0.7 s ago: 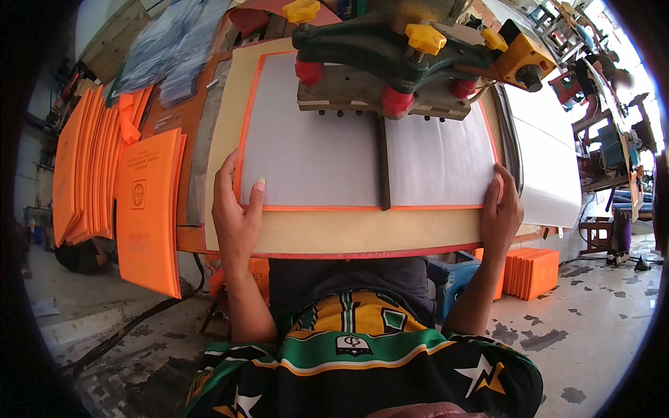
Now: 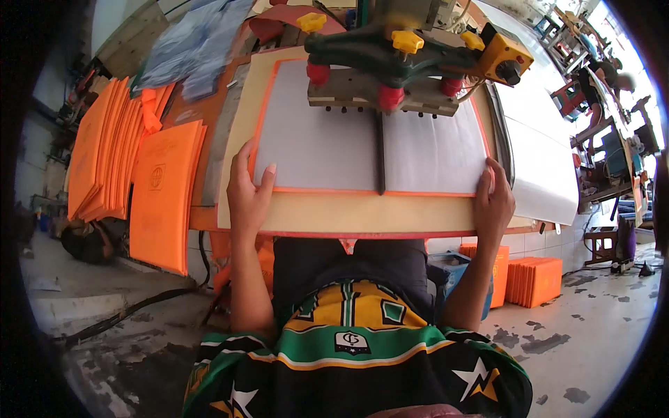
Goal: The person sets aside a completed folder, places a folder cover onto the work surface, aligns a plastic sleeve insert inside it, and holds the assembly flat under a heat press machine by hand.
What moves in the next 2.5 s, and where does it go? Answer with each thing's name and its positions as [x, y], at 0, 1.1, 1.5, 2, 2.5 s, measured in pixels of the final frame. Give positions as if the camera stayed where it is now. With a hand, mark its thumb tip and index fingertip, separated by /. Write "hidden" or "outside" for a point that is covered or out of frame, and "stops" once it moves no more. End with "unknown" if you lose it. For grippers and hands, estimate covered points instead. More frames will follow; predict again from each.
left hand: [271, 166]/[253, 142] [273, 168]/[257, 143] [273, 168]/[259, 144] [273, 169]/[261, 148] [274, 171]/[264, 151]

